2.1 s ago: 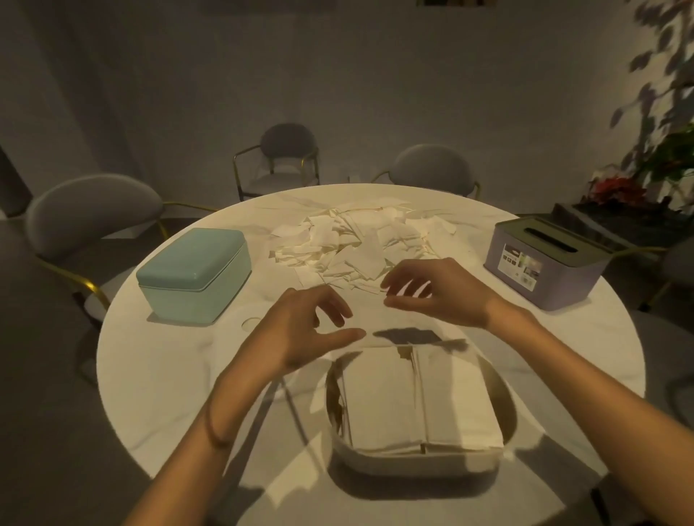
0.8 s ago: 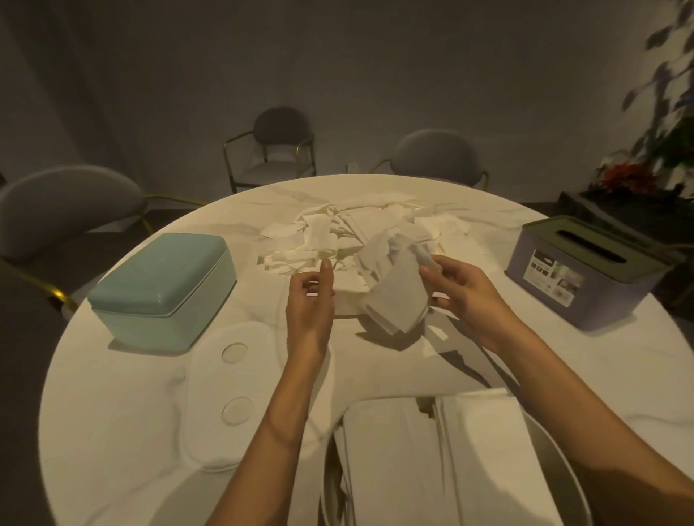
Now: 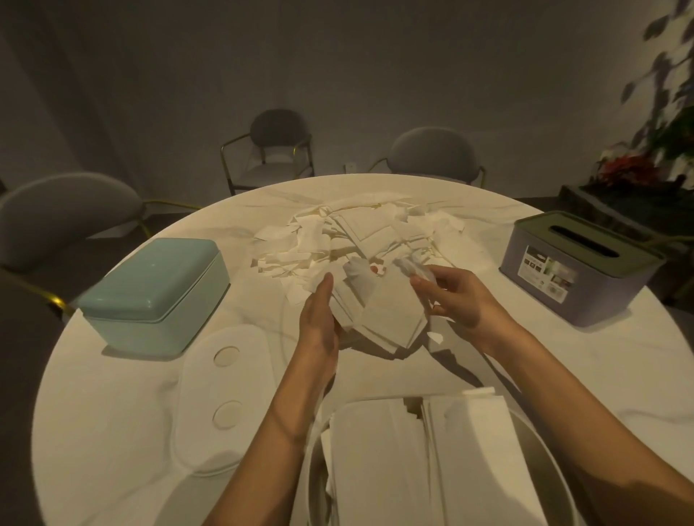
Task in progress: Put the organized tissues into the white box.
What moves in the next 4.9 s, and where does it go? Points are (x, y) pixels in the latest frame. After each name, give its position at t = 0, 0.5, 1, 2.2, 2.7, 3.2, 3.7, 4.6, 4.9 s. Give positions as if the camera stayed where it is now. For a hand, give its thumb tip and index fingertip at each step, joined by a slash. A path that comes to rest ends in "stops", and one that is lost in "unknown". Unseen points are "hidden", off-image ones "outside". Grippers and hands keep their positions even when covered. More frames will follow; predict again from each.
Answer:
stack of white tissues: (378, 305) (388, 293) (389, 326) (349, 319) (302, 314) (322, 291) (344, 293) (371, 310) (372, 325)
left hand: (331, 274)/(345, 276) (321, 260)/(338, 256) (382, 274)/(419, 297) (361, 275)/(372, 287) (295, 274)/(311, 276) (353, 292)/(349, 273) (361, 289)/(340, 279) (353, 272)/(375, 291) (339, 267)/(393, 293)
right hand: (413, 277)/(404, 276) (426, 259)/(408, 250) (391, 292)/(391, 281) (390, 285)/(390, 270) (357, 324)/(372, 313) (383, 295)/(379, 290) (381, 293)/(370, 285) (382, 291)/(377, 280) (378, 298)/(383, 293)

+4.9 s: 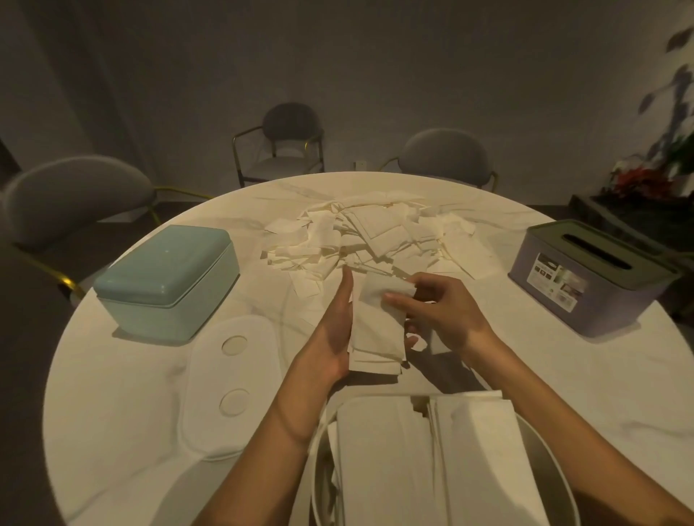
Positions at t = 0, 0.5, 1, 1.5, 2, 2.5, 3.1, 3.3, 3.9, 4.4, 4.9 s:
stack of white tissues: (380, 323) (318, 293) (285, 297) (360, 301) (381, 317) (389, 321) (384, 326) (383, 331) (379, 307) (367, 303) (374, 301)
left hand: (351, 264)/(403, 292) (323, 274)/(343, 274) (285, 275)/(302, 269) (346, 278)/(359, 283) (368, 281)/(388, 304) (374, 267)/(423, 303) (358, 270)/(413, 298) (359, 269)/(410, 302) (348, 264)/(364, 288) (353, 264)/(358, 272) (364, 278)/(362, 286)
right hand: (388, 297)/(392, 291) (378, 285)/(378, 271) (337, 311)/(338, 300) (388, 273)/(380, 258) (390, 305)/(397, 270) (397, 282)/(399, 266) (389, 290)/(386, 281) (383, 308)/(384, 273) (392, 315)/(390, 285) (378, 307)/(380, 268) (393, 311)/(390, 265)

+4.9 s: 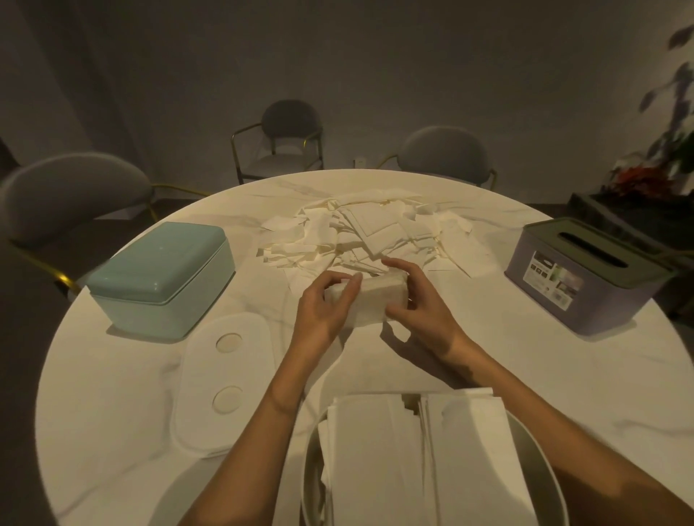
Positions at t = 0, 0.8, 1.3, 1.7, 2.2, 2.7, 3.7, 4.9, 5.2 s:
stack of white tissues: (370, 298) (366, 302) (379, 308) (429, 369) (470, 447) (471, 464) (472, 445) stops
stack of white tissues: hidden hidden hidden hidden hidden hidden (460, 245) (454, 270) (444, 271)
left hand: (358, 275)/(356, 283) (369, 304)/(357, 292) (367, 300)/(368, 297) (421, 382)/(406, 369) (493, 506)/(429, 417) outside/(470, 431) (410, 295)/(396, 295) (379, 268)/(383, 275) (375, 252)/(400, 270)
right hand: (388, 309)/(386, 263) (381, 303)/(382, 268) (410, 307)/(402, 291) (448, 319)/(435, 303) (438, 388)/(441, 372) (479, 431)/(452, 365) (453, 265)/(464, 244) (458, 249)/(455, 242) (451, 264)/(446, 255)

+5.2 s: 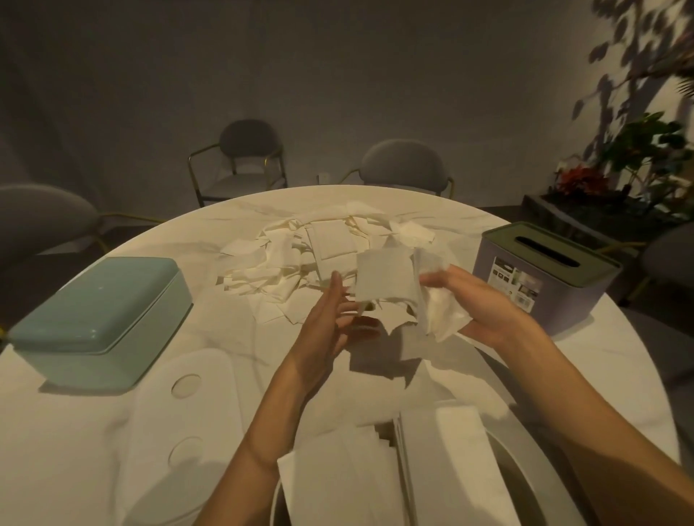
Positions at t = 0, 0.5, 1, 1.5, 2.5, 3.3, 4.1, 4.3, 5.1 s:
stack of white tissues: (410, 286) (380, 307) (372, 302) (360, 320) (358, 314) (376, 346) (378, 335) (381, 335) (371, 325)
left hand: (338, 273)/(367, 287) (343, 289)/(340, 281) (323, 284)/(323, 280) (325, 281)/(357, 289) (324, 301)/(317, 282) (357, 312)/(360, 305) (372, 330)/(370, 301) (367, 290)/(394, 304) (360, 294)/(380, 304)
right hand: (416, 278)/(411, 269) (395, 300)/(388, 292) (414, 281)/(404, 269) (360, 323)/(370, 314) (393, 320)/(385, 307) (379, 330)/(366, 312) (380, 311)/(380, 289) (388, 308)/(391, 284) (388, 295)/(384, 290)

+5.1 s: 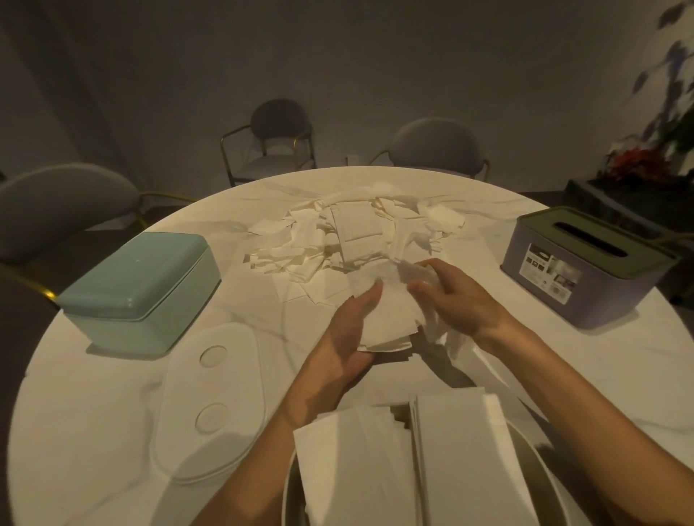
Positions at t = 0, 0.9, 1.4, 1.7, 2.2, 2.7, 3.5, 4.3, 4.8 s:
stack of white tissues: (393, 308) (409, 317) (401, 304) (398, 310) (392, 318) (387, 319) (372, 300) stops
left hand: (382, 276)/(403, 288) (399, 295)/(419, 294) (394, 294)/(429, 301) (383, 269)/(429, 300) (368, 265)/(424, 283) (369, 256)/(425, 288) (349, 264)/(358, 279) (344, 259)/(357, 275) (354, 263)/(361, 276)
right hand: (411, 279)/(407, 274) (413, 294)/(419, 267) (415, 269)/(419, 252) (411, 273)/(411, 256) (397, 292)/(400, 278) (397, 293)/(398, 269) (386, 313)/(377, 267) (384, 298)/(386, 263) (375, 305)/(377, 261)

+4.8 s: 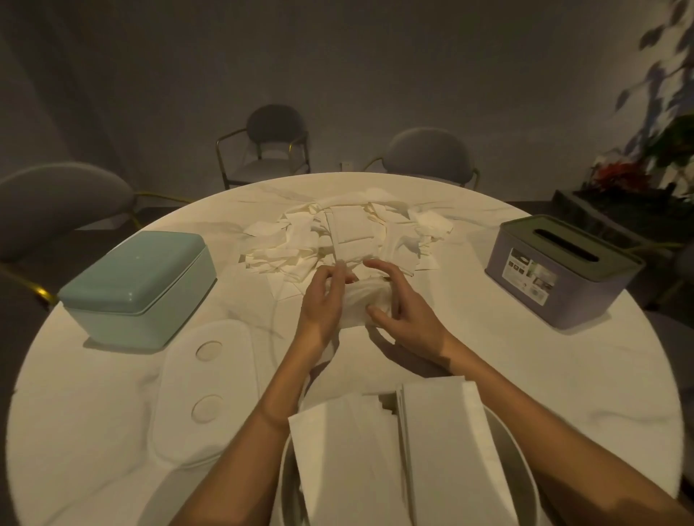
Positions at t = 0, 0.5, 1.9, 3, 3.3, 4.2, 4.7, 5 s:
stack of white tissues: (361, 300) (365, 302) (353, 473) (357, 495) stops
white lid with two holes: (206, 389) (206, 389) (206, 389) (206, 389) (206, 389) (195, 387) (223, 323) (346, 321)
left hand: (346, 264)/(353, 276) (358, 296)/(348, 284) outside/(314, 409) outside/(384, 424) outside/(380, 425) (230, 435)/(222, 398) (202, 306)/(211, 299) (252, 279)/(278, 287)
right hand: (365, 303)/(368, 262) (387, 299)/(383, 284) (356, 398)/(346, 359) outside/(424, 414) outside/(417, 420) (390, 380)/(384, 363) (383, 350)/(381, 303) (377, 412)/(376, 242)

